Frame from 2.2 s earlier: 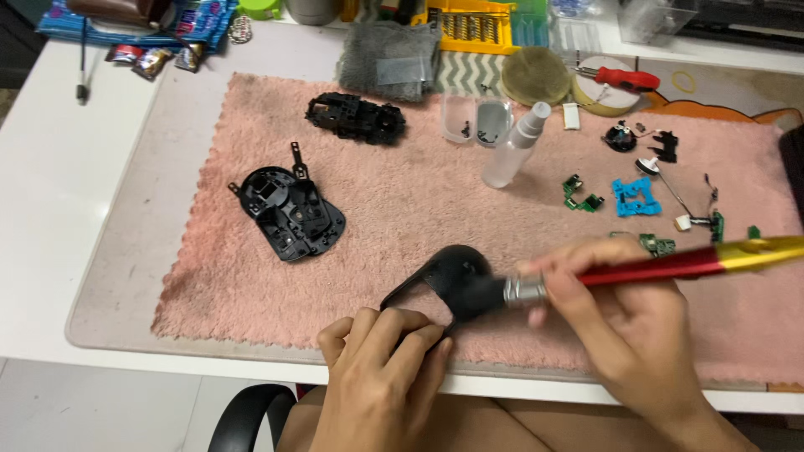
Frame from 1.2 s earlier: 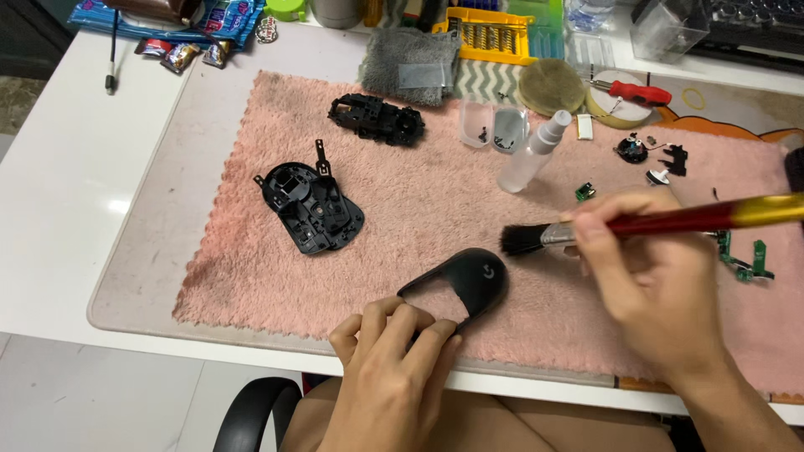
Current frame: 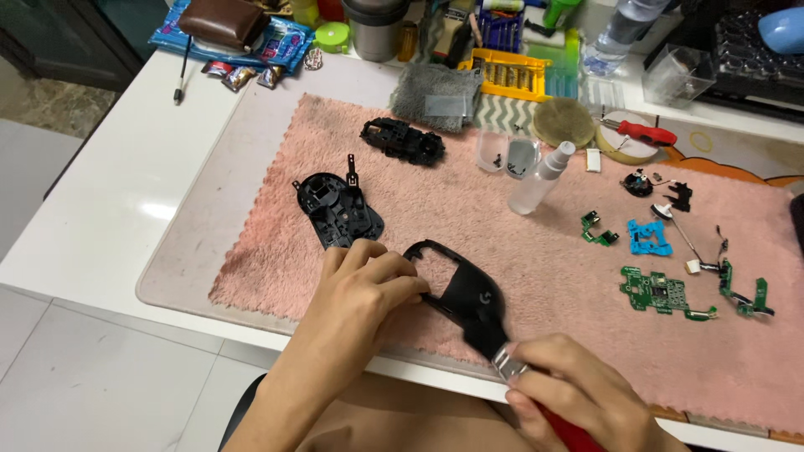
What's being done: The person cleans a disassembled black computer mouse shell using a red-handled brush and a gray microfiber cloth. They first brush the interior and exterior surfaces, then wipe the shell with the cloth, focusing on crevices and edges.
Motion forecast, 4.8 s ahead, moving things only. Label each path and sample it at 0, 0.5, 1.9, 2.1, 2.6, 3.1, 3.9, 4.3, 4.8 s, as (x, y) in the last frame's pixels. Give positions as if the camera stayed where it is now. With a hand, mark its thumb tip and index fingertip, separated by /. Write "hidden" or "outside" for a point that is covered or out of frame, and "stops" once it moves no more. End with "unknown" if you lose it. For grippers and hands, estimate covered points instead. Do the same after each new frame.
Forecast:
black mouse top shell: (456, 284) (458, 269) (472, 281) (473, 279) (466, 277) (467, 279) (469, 282) stops
red and gold handled brush: (563, 424) (685, 394) (674, 368) (624, 352) (580, 343) (504, 422) (576, 411) (611, 392) (659, 284)
left hand: (414, 294)/(429, 288) (421, 279)/(429, 272) (427, 269)/(457, 268) (426, 269)/(456, 267) (423, 274)/(453, 265) (424, 275)/(443, 273) (427, 266)/(443, 269) (411, 267)/(443, 271) (417, 264)/(449, 264)
right hand: (512, 395)/(509, 383) (610, 364)/(587, 357) (587, 322)/(571, 317) (550, 319)/(532, 321) (505, 311)/(499, 324) (465, 360)/(468, 358) (526, 364)/(513, 362) (533, 355)/(526, 364) (589, 266)/(562, 278)

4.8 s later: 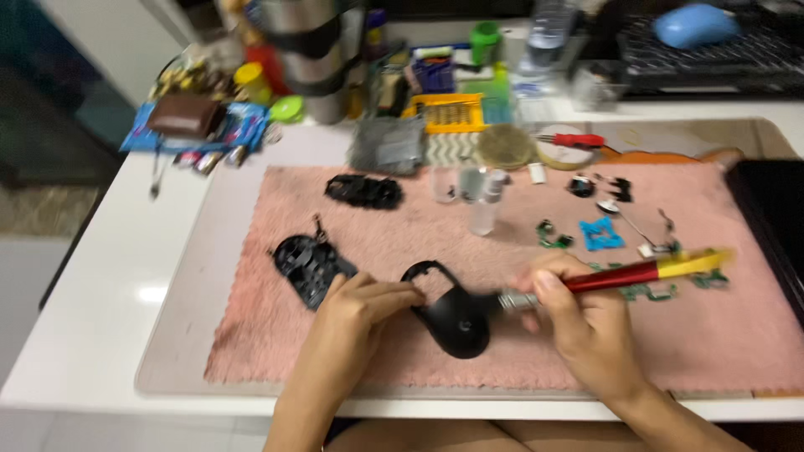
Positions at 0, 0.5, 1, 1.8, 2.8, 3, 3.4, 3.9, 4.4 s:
black mouse top shell: (447, 309) (450, 309) (454, 314) (461, 326) (458, 325) (461, 327) (458, 324) (446, 313) (445, 313)
red and gold handled brush: (603, 280) (615, 292) (668, 284) (639, 352) (639, 385) (664, 339) (672, 339) (650, 333) (592, 379)
left hand: (392, 304)/(422, 298) (457, 320)/(439, 287) (500, 380)/(453, 293) (453, 383)/(462, 304) (440, 386)/(455, 309) (441, 388)/(458, 311) (449, 383)/(451, 308) (434, 373)/(441, 296) (422, 371)/(438, 298)
right hand: (541, 276)/(521, 291) (559, 287)/(538, 299) (605, 274)/(582, 291) (562, 330)/(551, 332) (536, 376)/(526, 380) (570, 325)/(551, 330) (582, 315)/(561, 319) (576, 319)/(545, 294) (543, 354)/(505, 349)

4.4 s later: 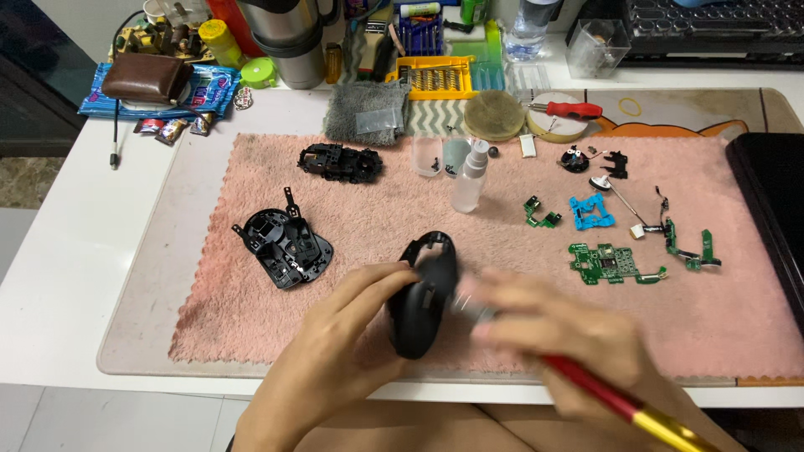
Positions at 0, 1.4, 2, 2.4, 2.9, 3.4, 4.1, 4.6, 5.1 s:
black mouse top shell: (422, 295) (420, 299) (421, 302) (423, 308) (428, 313) (426, 309) (424, 314) stops
red and gold handled brush: (572, 372) (619, 272) (602, 279) (609, 271) (670, 272) (681, 246) (650, 317) (643, 256) (637, 248)
left hand: (397, 354)/(415, 280) (405, 360)/(419, 282) (404, 364)/(418, 286) (405, 370)/(423, 289) (411, 369)/(422, 303) (423, 392)/(416, 285) (414, 368)/(419, 299) (411, 366)/(413, 304) (414, 371)/(409, 304)
right hand: (521, 343)/(481, 336) (561, 291)/(536, 291) (557, 304)/(521, 301) (547, 274)/(517, 263) (591, 260)/(582, 244) (657, 243)/(626, 230) (580, 304)/(544, 299) (594, 259)/(564, 267) (584, 254)/(547, 260)

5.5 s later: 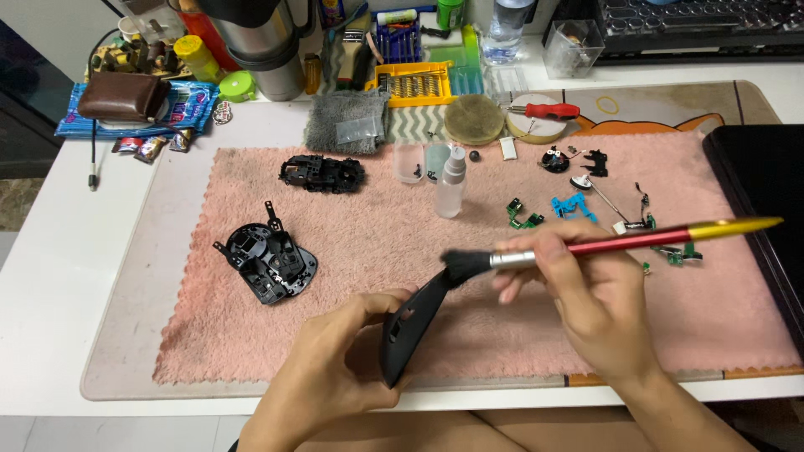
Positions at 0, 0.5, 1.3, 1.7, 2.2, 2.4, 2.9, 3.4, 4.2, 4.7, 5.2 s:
black mouse top shell: (412, 328) (413, 325) (410, 322) (398, 336) (417, 354) (411, 357) (394, 352) (388, 326) (378, 323) stops
red and gold handled brush: (609, 245) (617, 273) (619, 259) (607, 317) (608, 334) (632, 286) (617, 309) (604, 342) (572, 358) (569, 357) (561, 359)
left hand: (390, 389)/(402, 316) (385, 387)/(403, 307) (410, 388)/(395, 307) (425, 395)/(393, 279) (432, 427)/(407, 287) (426, 442)/(395, 299) (402, 445)/(407, 327) (413, 416)/(401, 292) (370, 285)/(396, 289) (366, 281)/(405, 278) (377, 283)/(403, 298)
right hand: (541, 246)/(513, 251) (533, 266)/(515, 271) (556, 246)/(539, 249) (549, 311)/(529, 303) (528, 323)/(517, 317) (582, 285)/(578, 265) (548, 308)/(535, 307) (530, 327)/(519, 324) (484, 345)/(452, 317) (480, 345)/(444, 326) (489, 338)/(456, 302)

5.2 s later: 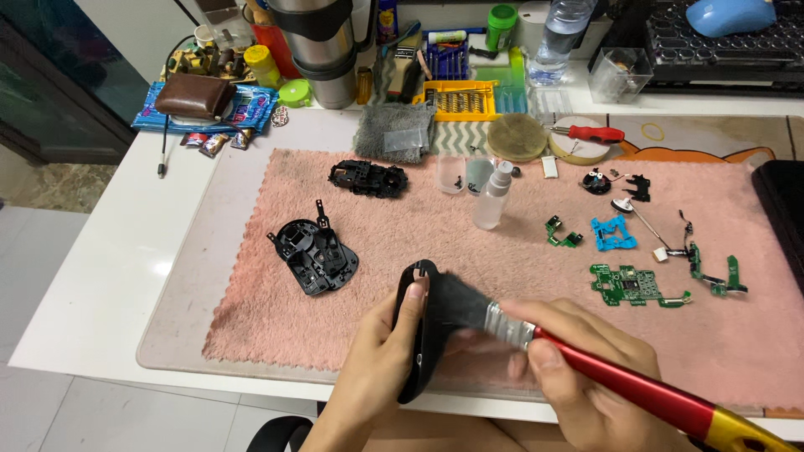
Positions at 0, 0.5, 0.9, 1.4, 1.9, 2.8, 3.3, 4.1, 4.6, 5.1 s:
black mouse top shell: (420, 330) (412, 324) (401, 325) (404, 328) (404, 309) (418, 288) stops
red and gold handled brush: (609, 375) (593, 418) (554, 411) (572, 412) (641, 284) (539, 298) stops
gray microfiber cloth: (393, 133) (393, 133) (393, 133) (393, 133) (393, 133) (393, 133) (393, 133) (393, 133) (393, 133) (395, 53)
small clear plastic bag: (404, 141) (404, 141) (404, 141) (404, 141) (404, 141) (404, 141) (410, 136) (422, 110) (356, 118) hidden
left hand: (422, 287)/(444, 305) (419, 298)/(448, 278) (414, 288)/(457, 273) (426, 291)/(469, 273) (384, 275)/(402, 257) (389, 172)/(380, 120) (412, 154)/(430, 86) (427, 122)/(440, 82) (378, 137)/(358, 106) (364, 54)/(363, 58)
right hand: (538, 348)/(503, 311) (508, 393)/(462, 376) (504, 389)/(470, 348) (497, 391)/(453, 370) (583, 282)/(543, 297) (521, 300)/(520, 279) (515, 297)/(515, 280) (515, 299)/(514, 280) (514, 294)/(515, 275) (515, 316)/(522, 279)

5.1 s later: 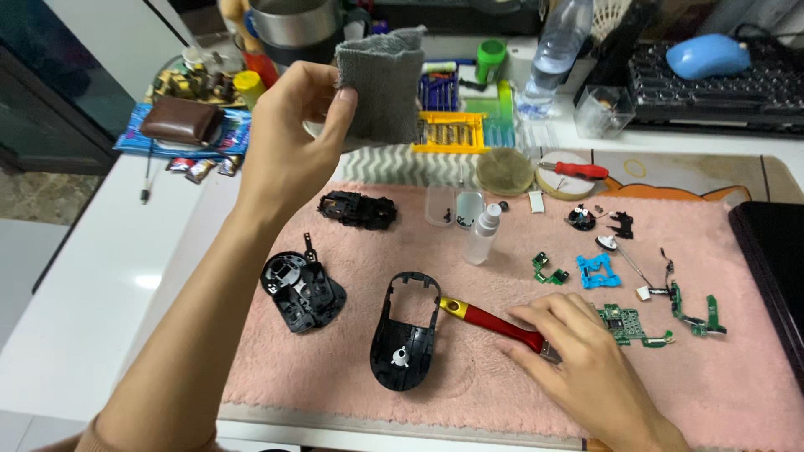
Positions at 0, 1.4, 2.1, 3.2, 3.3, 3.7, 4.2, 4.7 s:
gray microfiber cloth: (379, 90) (504, 397) (509, 411) (513, 428) (506, 425) (501, 407) (490, 408) (451, 375)
left hand: (348, 90)/(347, 94) (513, 425)/(528, 393) outside/(488, 425) outside (505, 439)/(442, 417) (476, 391)/(493, 393) (450, 384)/(468, 398) (391, 347)/(438, 324)
right hand: (500, 347)/(507, 309) (588, 411)/(575, 390) (580, 409)/(569, 404) (583, 415)/(584, 389) (584, 413)/(584, 391) (584, 398)/(571, 342) (564, 396)/(567, 342) (553, 431)/(544, 383)

